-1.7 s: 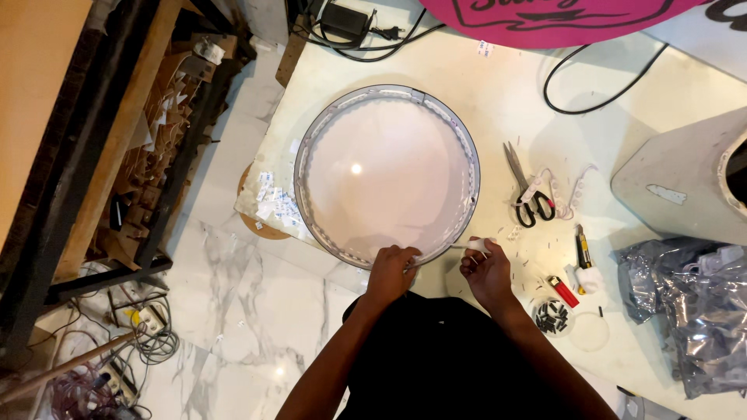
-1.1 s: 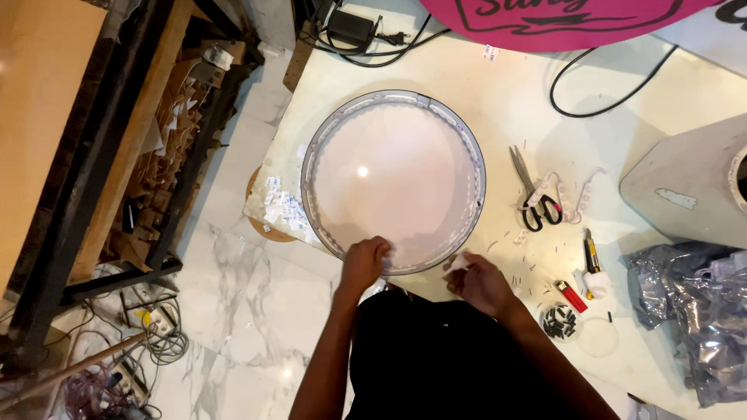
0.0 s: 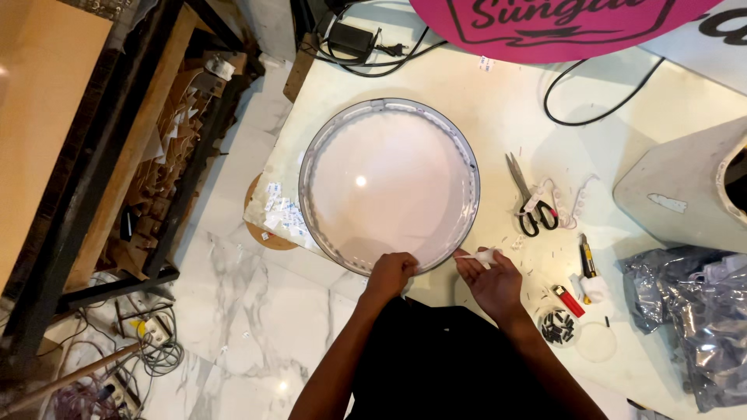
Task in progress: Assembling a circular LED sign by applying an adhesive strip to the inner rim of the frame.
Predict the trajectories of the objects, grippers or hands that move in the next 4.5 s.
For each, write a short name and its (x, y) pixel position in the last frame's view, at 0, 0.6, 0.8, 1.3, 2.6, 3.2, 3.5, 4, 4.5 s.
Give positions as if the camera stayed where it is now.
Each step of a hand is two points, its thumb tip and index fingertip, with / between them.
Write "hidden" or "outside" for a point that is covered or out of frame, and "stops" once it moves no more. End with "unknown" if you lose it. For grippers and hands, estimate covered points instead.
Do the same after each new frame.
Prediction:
small white glue bottle with thin nozzle: (484, 257) (484, 254) (484, 253) (485, 254) (479, 254) (468, 252) stops
right hand: (495, 250)/(479, 246) (493, 248)/(480, 247) (494, 249)/(481, 247) (495, 250)/(480, 247) (490, 250)/(475, 249) (470, 250)/(458, 250) (460, 249)/(454, 252) (460, 249)/(456, 259) (458, 253)/(453, 260)

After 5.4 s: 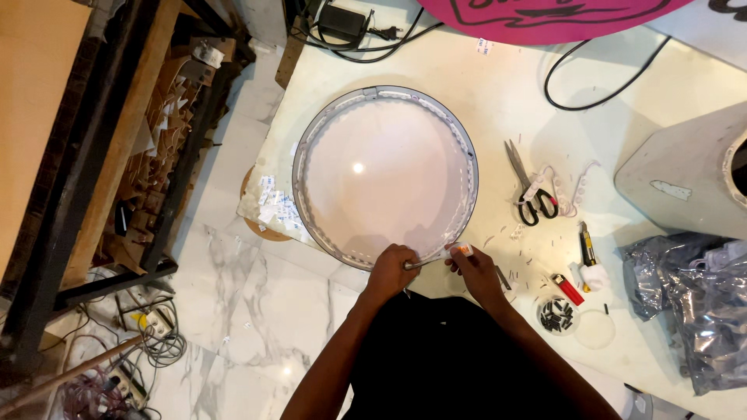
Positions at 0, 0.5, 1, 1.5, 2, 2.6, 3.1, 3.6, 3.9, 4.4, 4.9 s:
small white glue bottle with thin nozzle: (461, 251) (460, 250) (459, 250) (458, 251) (479, 245) stops
right hand: (452, 249)/(450, 259) (452, 249)/(449, 260) (449, 250)/(447, 259) (449, 250)/(446, 256) (482, 241)/(470, 242) (484, 241)/(471, 240) (488, 243)/(475, 240) (489, 244)/(476, 242) (486, 244)/(472, 242) stops

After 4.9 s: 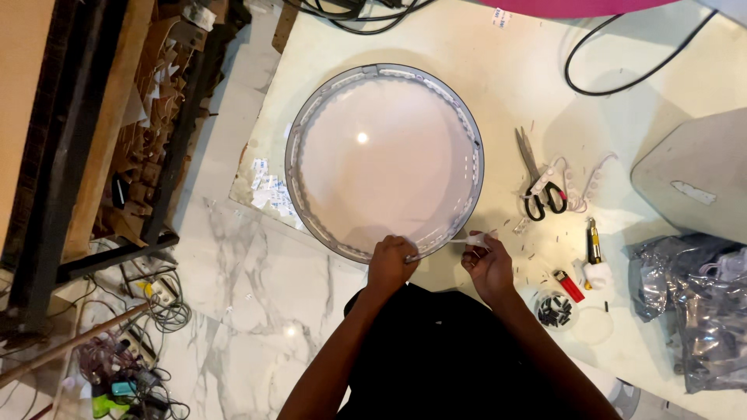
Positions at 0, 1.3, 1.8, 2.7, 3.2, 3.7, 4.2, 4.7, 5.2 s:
small white glue bottle with thin nozzle: (479, 240) (463, 243) (463, 243) (462, 243) (466, 243) (474, 241) stops
right hand: (486, 236)/(473, 233) (455, 239)/(449, 252) (456, 242)/(449, 253) (453, 242)/(447, 253) (459, 240)/(452, 251) (472, 238)/(461, 239) (483, 235)/(470, 233) stops

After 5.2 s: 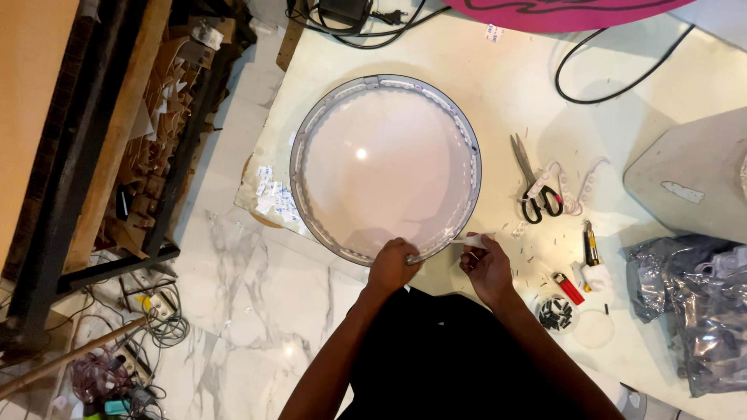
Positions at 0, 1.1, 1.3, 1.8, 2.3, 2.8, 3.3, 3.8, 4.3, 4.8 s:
small white glue bottle with thin nozzle: (475, 241) (474, 241) (474, 240) (475, 241) (477, 241) (476, 241) (458, 256) (472, 248) (497, 236) (500, 240)
left hand: (419, 263)/(414, 256) (419, 263)/(417, 261) (418, 263)/(415, 261) (419, 263)/(414, 261) (422, 265)/(422, 251) (422, 267)/(422, 250) (369, 246)/(372, 247) (381, 277)/(382, 270) (414, 270)/(417, 268) (429, 270)/(433, 256)
right hand: (485, 237)/(470, 234) (483, 238)/(468, 235) (484, 237)/(469, 234) (483, 237)/(470, 234) (485, 237)/(471, 234) (486, 238)/(471, 234) (467, 246)/(451, 249) (482, 239)/(465, 240) (509, 230)/(493, 227) (511, 233)/(494, 231)

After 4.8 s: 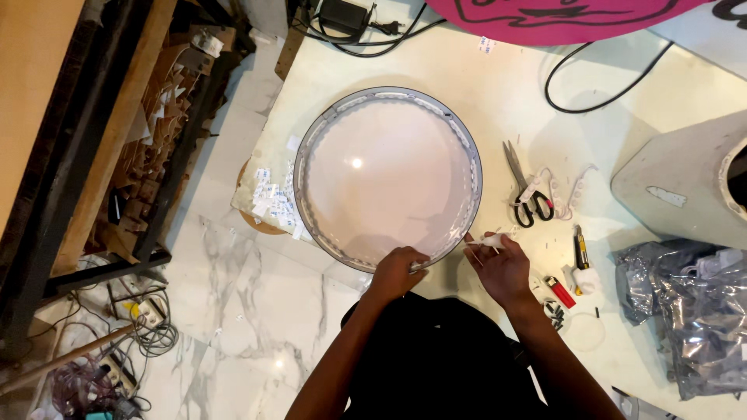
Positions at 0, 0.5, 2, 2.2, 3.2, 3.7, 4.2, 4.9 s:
left hand: (424, 272)/(428, 259) (421, 273)/(428, 267) (438, 232)/(416, 220) (432, 230)/(416, 225) (406, 220)/(403, 223) (423, 230)/(399, 218) (417, 230)/(397, 224) (421, 224)/(394, 227)
right hand: (503, 235)/(487, 233) (490, 242)/(473, 240) (507, 247)/(493, 245) (508, 249)/(493, 246) (506, 247)/(490, 244) (504, 246)/(488, 244) (503, 245)/(487, 243) (497, 245)/(481, 243)

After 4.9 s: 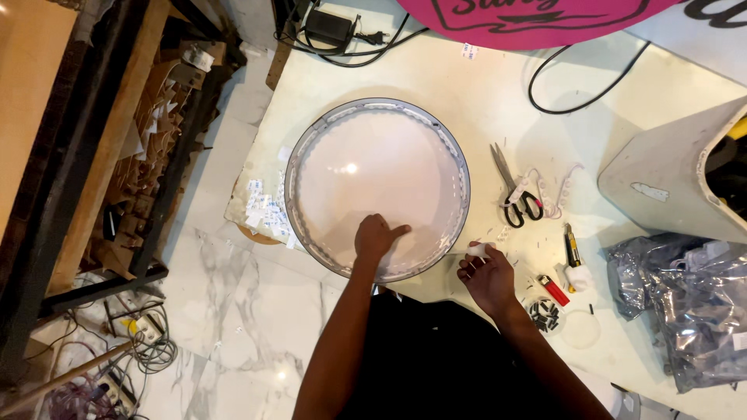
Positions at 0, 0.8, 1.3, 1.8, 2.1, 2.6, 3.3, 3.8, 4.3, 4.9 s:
small white glue bottle with thin nozzle: (479, 251) (483, 250) (480, 250) (474, 250) (471, 248) (467, 250) (463, 253) stops
left hand: (412, 228)/(386, 232) (397, 233)/(385, 229) (382, 226)/(379, 232) (418, 269)/(416, 269) (415, 278)/(417, 276) (414, 273)/(418, 270) stops
right hand: (488, 246)/(471, 244) (492, 246)/(476, 245) (490, 246)/(475, 245) (485, 245)/(470, 244) (479, 243)/(465, 242) (475, 245)/(461, 244) (458, 248)/(451, 254) stops

